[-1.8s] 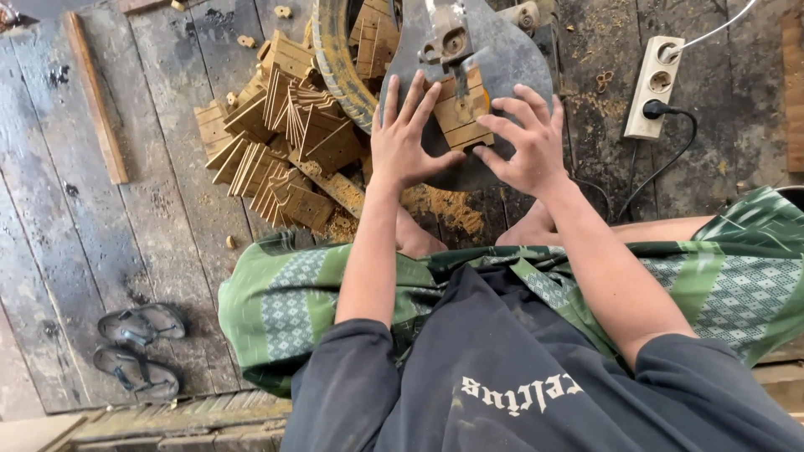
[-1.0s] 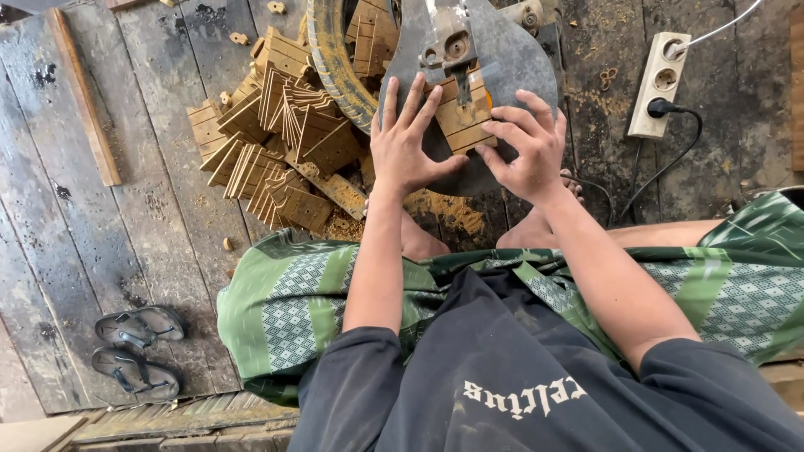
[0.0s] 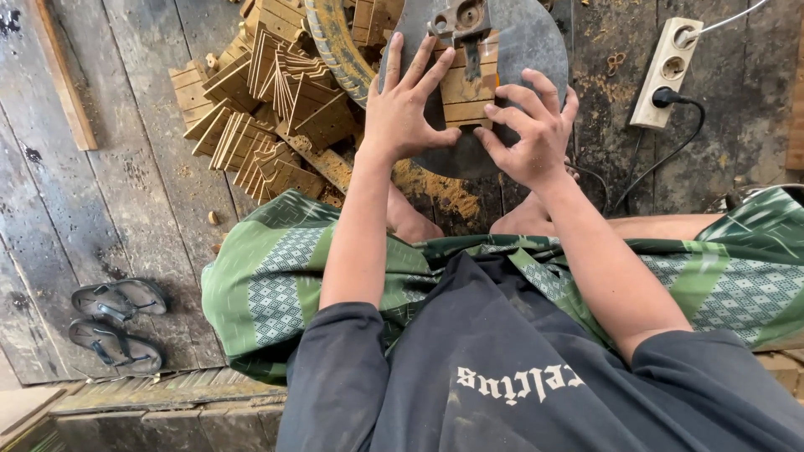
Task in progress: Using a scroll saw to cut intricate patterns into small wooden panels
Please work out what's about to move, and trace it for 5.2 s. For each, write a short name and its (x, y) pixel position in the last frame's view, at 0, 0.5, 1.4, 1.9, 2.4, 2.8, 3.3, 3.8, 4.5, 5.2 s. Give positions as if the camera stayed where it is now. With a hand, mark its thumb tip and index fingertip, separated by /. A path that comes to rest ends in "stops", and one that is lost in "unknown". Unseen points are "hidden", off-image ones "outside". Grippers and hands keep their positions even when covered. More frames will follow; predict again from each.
left hand: (456, 133)/(451, 50) (455, 132)/(450, 48) (456, 128)/(450, 45) (455, 126)/(452, 42) (456, 125)/(450, 43) (457, 125)/(449, 43) (457, 123)/(448, 42) (446, 100)/(441, 57) (436, 99)/(418, 104) (437, 107)/(447, 52)
right hand: (476, 127)/(488, 116) (479, 125)/(489, 114) (476, 120)/(489, 113) (474, 118)/(489, 112) (475, 117)/(487, 111) (477, 115)/(489, 115) (476, 113)/(489, 114) (484, 109)/(492, 116) (474, 122)/(495, 92) (479, 121)/(493, 89)

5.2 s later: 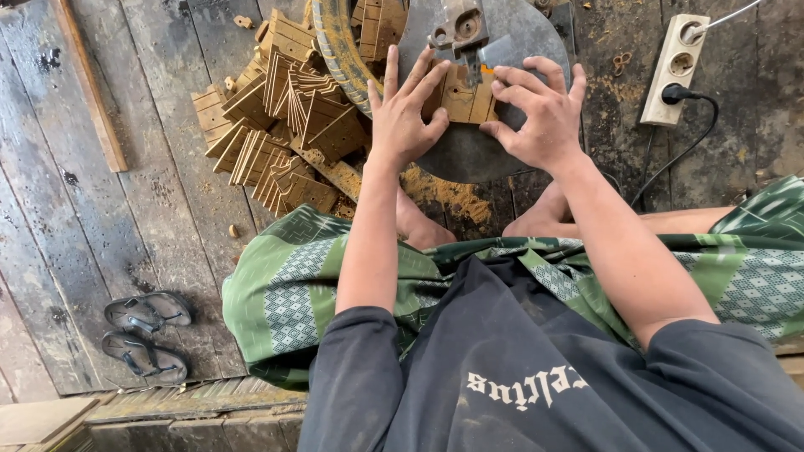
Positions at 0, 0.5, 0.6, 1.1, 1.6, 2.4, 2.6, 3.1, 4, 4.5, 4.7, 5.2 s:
small grooved wooden panel stack: (460, 94) (460, 95) (461, 95) (461, 98) (460, 109) (461, 112) (463, 112) (464, 109) (462, 106) stops
left hand: (440, 114)/(448, 61) (442, 115)/(452, 71) (441, 115)/(452, 71) (450, 120)/(447, 85) (431, 131)/(441, 96) (445, 138)/(446, 110) (445, 137)/(447, 108) (443, 135)/(446, 106) (440, 131)/(445, 101) stops
right hand: (482, 125)/(494, 94) (485, 124)/(495, 100) (485, 124)/(495, 101) (492, 118)/(496, 104) (500, 104)/(500, 102) (487, 114)/(496, 95) (487, 112)/(495, 94) stops

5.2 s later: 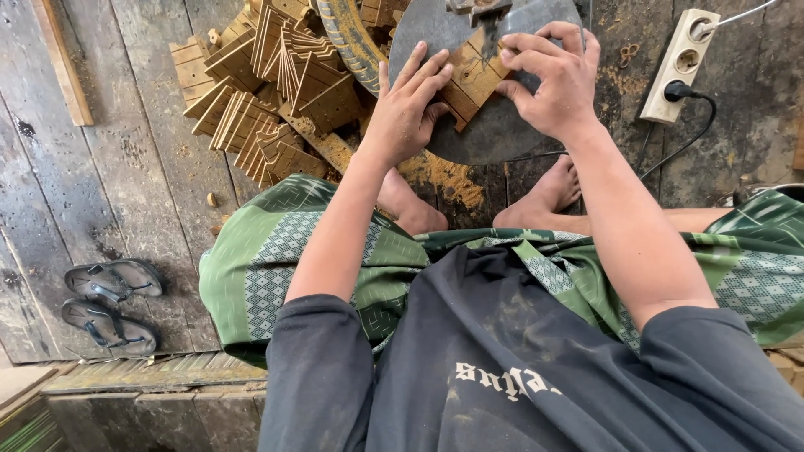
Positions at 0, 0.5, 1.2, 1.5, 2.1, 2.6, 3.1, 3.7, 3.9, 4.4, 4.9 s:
left hand: (442, 104)/(453, 71) (448, 108)/(453, 76) (444, 89)/(461, 56) (451, 106)/(458, 53) (498, 144)/(451, 71) (500, 133)/(453, 69) (498, 132)/(455, 66) (486, 137)/(452, 59) (482, 135)/(454, 58) (473, 136)/(457, 48) (462, 128)/(464, 40)
right hand: (496, 84)/(505, 65) (484, 115)/(506, 75) (478, 139)/(499, 56) (502, 126)/(498, 69) (515, 112)/(509, 88) (519, 108)/(510, 86) (517, 108)/(510, 85) (512, 109)/(509, 91) (510, 111)/(509, 95) (508, 113)/(508, 100) (501, 117)/(506, 102)

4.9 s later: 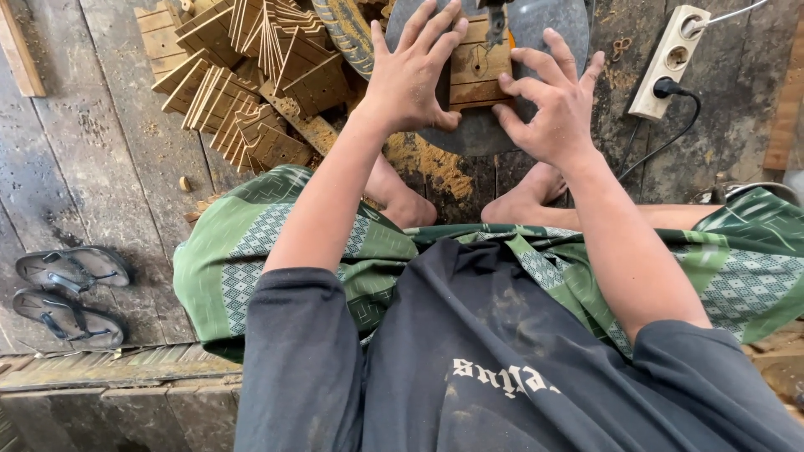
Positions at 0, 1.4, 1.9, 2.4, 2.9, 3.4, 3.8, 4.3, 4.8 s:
left hand: (457, 118)/(463, 23) (442, 106)/(474, 11) (441, 107)/(473, 14) (441, 106)/(470, 14) (444, 106)/(469, 7) (455, 93)/(463, 14) (446, 71)/(444, 29) (452, 74)/(433, 39) (458, 74)/(430, 44)
right hand: (498, 108)/(504, 93) (482, 113)/(495, 93) (482, 111)/(496, 92) (481, 112)/(497, 94) (487, 108)/(496, 92) (495, 103)/(497, 86) (506, 90)/(504, 84) (508, 69)/(509, 80) (511, 64)/(515, 74)

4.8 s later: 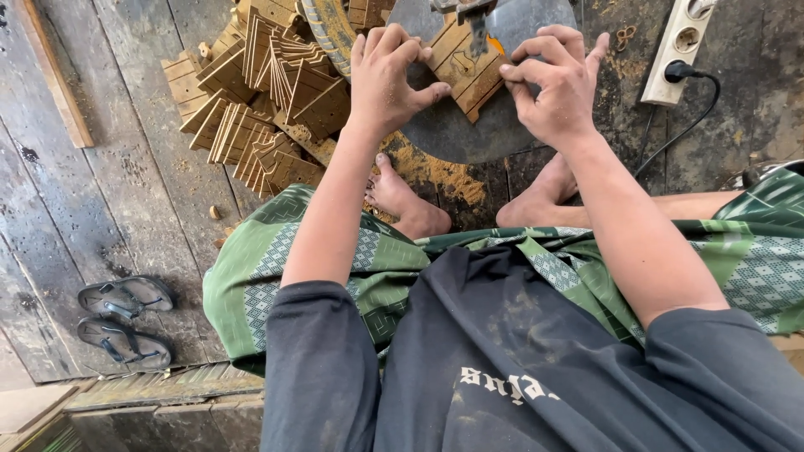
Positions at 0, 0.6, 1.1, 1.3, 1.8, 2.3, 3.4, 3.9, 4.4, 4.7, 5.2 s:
left hand: (450, 88)/(420, 63) (452, 88)/(416, 70) (456, 88)/(417, 74) (457, 88)/(416, 74) (456, 87)/(418, 75) (455, 87)/(417, 71) (456, 88)/(456, 33) (440, 71)/(451, 53) (425, 99)/(439, 75) (434, 101)/(436, 81) (443, 103)/(433, 87)
right hand: (502, 72)/(506, 81) (505, 61)/(511, 75) (506, 56)/(512, 70) (506, 55)/(512, 69) (506, 66)/(511, 73) (474, 112)/(505, 66) (474, 108)/(502, 64) (480, 108)/(495, 71) (495, 89)/(497, 74) (495, 78)/(504, 83) (477, 102)/(498, 69)

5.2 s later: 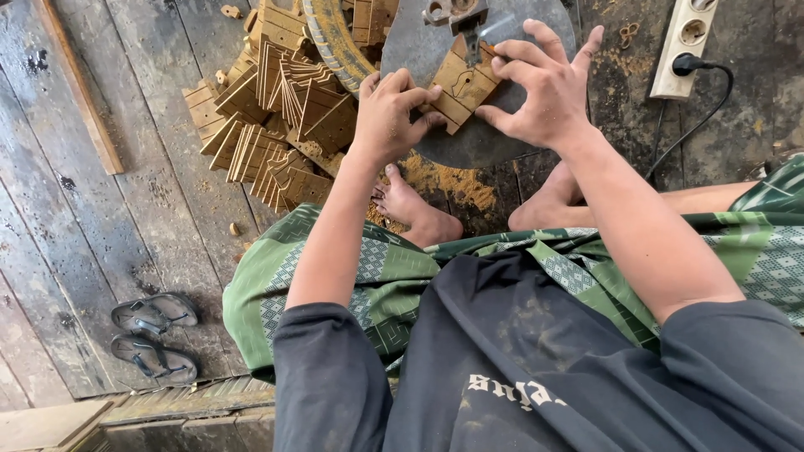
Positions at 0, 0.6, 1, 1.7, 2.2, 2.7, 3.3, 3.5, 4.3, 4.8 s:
left hand: (445, 114)/(434, 98) (454, 121)/(439, 103) (455, 122)/(436, 106) (457, 120)/(437, 107) (460, 118)/(436, 110) (446, 109)/(436, 118) (441, 108)/(452, 44) (443, 109)/(452, 48) (449, 111)/(444, 58) (455, 113)/(440, 61)
right hand: (478, 110)/(497, 77) (465, 134)/(490, 63) (464, 141)/(491, 59) (467, 134)/(488, 57) (470, 133)/(485, 53) (475, 134)/(487, 51) (476, 132)/(483, 53) (477, 131)/(486, 101) (494, 120)/(491, 106) (498, 112)/(494, 105)

